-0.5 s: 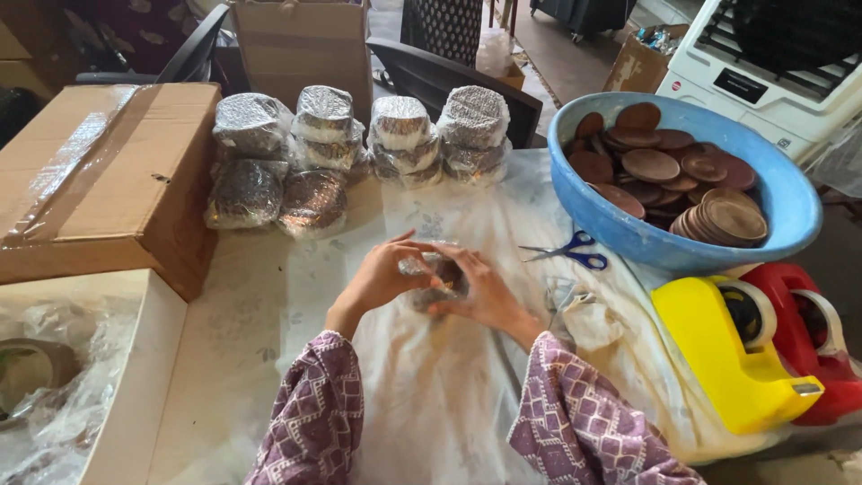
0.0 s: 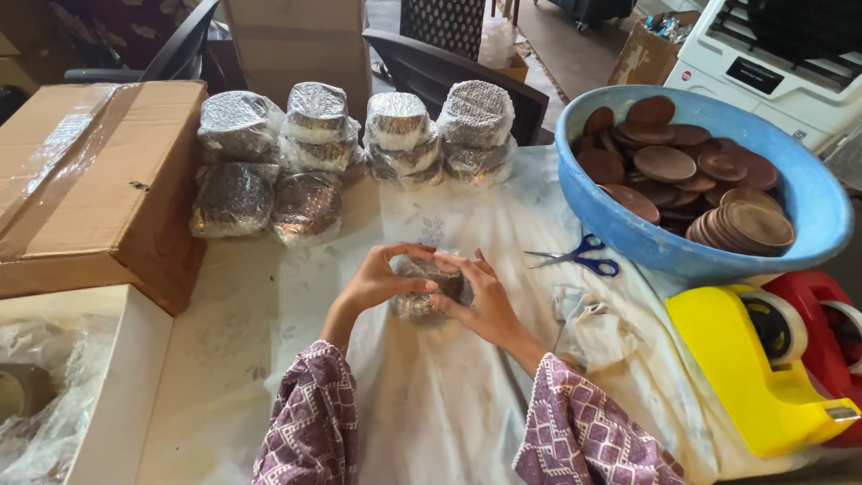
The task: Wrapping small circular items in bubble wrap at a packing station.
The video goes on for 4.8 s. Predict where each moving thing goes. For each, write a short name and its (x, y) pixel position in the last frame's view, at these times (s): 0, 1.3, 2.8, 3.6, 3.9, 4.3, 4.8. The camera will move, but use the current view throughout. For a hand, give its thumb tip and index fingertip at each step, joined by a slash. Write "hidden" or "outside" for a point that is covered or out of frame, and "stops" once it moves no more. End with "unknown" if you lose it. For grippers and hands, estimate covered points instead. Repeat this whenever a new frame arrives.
left hand: (432, 288)/(431, 267) (417, 274)/(398, 261) (437, 300)/(425, 285) (431, 292)/(425, 276) (440, 307)/(435, 284) (426, 281)/(426, 264) (432, 291)/(423, 278)
right hand: (431, 300)/(440, 256) (457, 304)/(441, 277) (446, 291)/(442, 270) (440, 296)/(443, 265) (440, 296)/(442, 266) (440, 297)/(438, 272) (442, 294)/(438, 274)

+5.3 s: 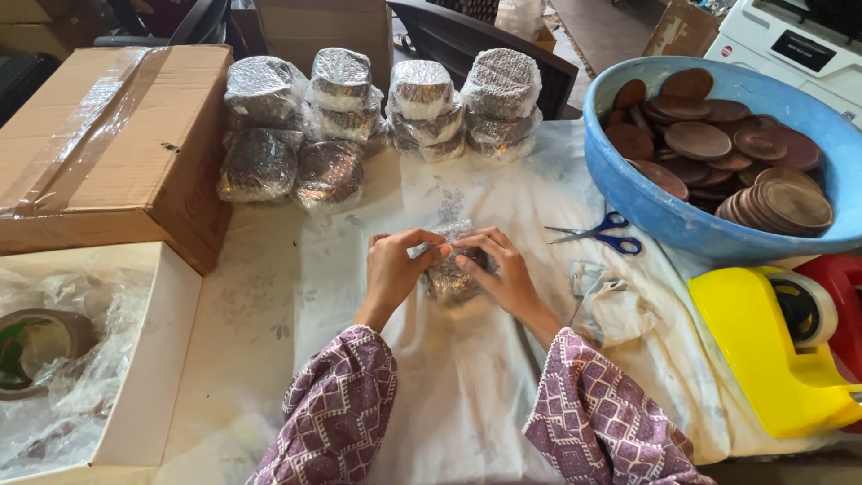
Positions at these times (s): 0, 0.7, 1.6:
left hand: (445, 247)/(438, 242) (435, 286)/(438, 248) (431, 267)/(434, 251)

